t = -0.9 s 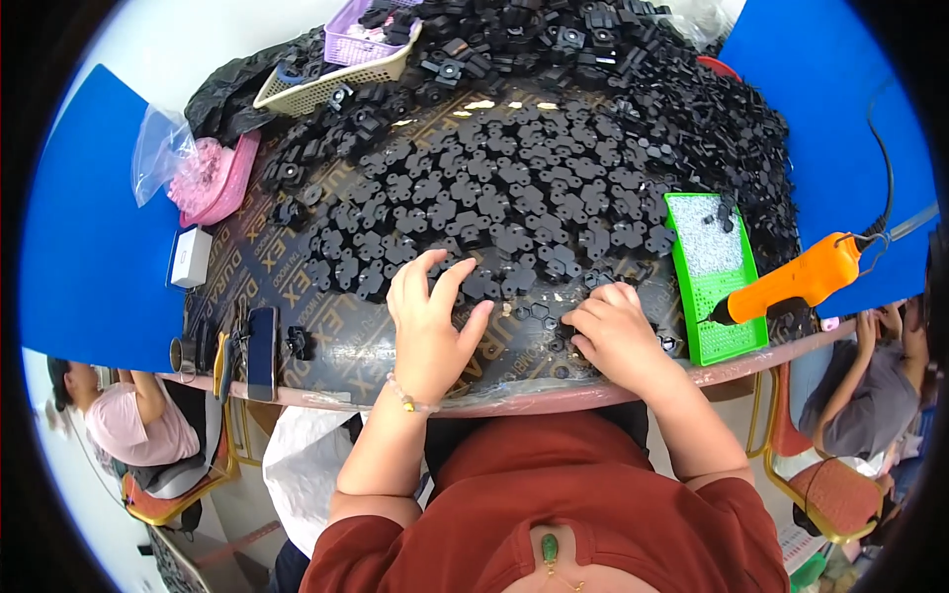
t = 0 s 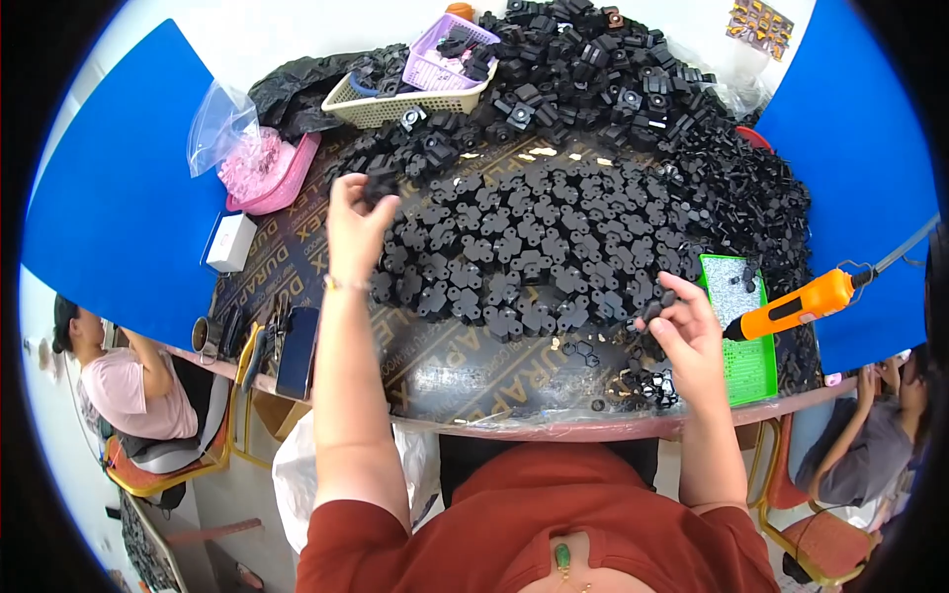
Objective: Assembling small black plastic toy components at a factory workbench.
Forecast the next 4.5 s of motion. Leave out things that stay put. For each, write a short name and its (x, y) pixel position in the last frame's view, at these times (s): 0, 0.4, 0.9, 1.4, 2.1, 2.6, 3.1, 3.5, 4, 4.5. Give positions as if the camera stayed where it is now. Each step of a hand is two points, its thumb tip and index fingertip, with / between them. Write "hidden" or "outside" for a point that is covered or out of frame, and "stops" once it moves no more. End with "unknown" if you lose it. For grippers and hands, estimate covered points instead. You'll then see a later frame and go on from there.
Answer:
black plastic housing block: (377, 193) (555, 281) (530, 313) (528, 319) (562, 340) (487, 365) (365, 314) (321, 200) (330, 212) hidden
black pronged plastic plate: (657, 304) (611, 289) (574, 328) (567, 332) (578, 343) (499, 368) hidden hidden hidden hidden
left hand: (396, 199)/(370, 181) (545, 300)/(547, 252) (538, 333)/(509, 300) (537, 342)/(497, 321) (535, 362)/(528, 334) (471, 373)/(460, 341) (387, 310)/(369, 297) (331, 210)/(319, 190) (337, 215)/(328, 207) (360, 51)/(351, 57)
right hand: (651, 324)/(659, 277) (610, 312)/(619, 249) (591, 333)/(573, 298) (587, 333)/(568, 306) (560, 371)/(553, 315) (534, 413)/(514, 365) (551, 387)/(542, 346) (642, 335)/(648, 291) (672, 326)/(677, 282) (673, 339)/(674, 301)

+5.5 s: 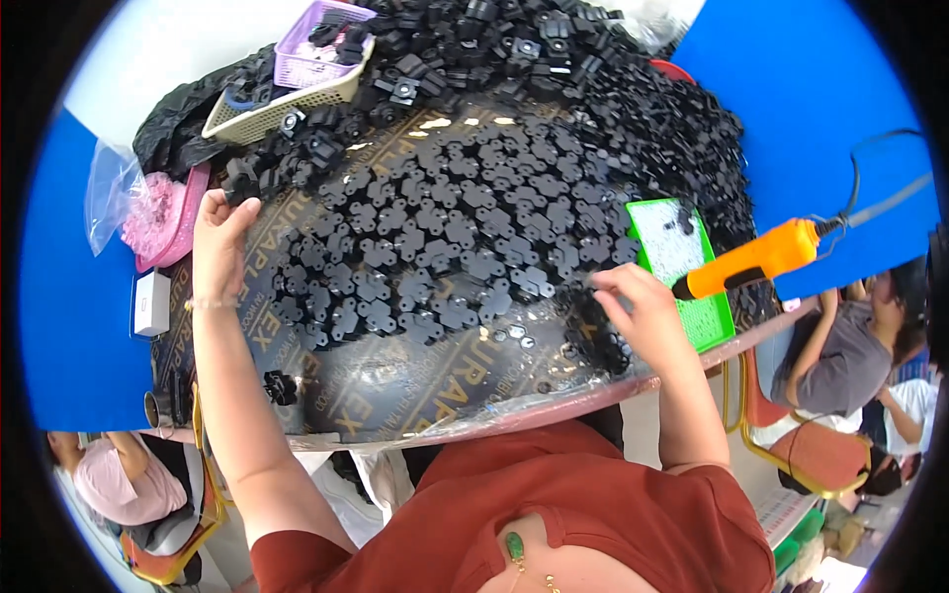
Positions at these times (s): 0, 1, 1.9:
black plastic housing block: (240, 187) (513, 253) (527, 264)
black pronged plastic plate: hidden (588, 283) (552, 267)
left hand: (258, 206)/(242, 194) (519, 252)/(514, 214) (522, 268)/(524, 232)
right hand: (601, 298)/(601, 282) (591, 296)/(586, 266) (555, 267)/(549, 240)

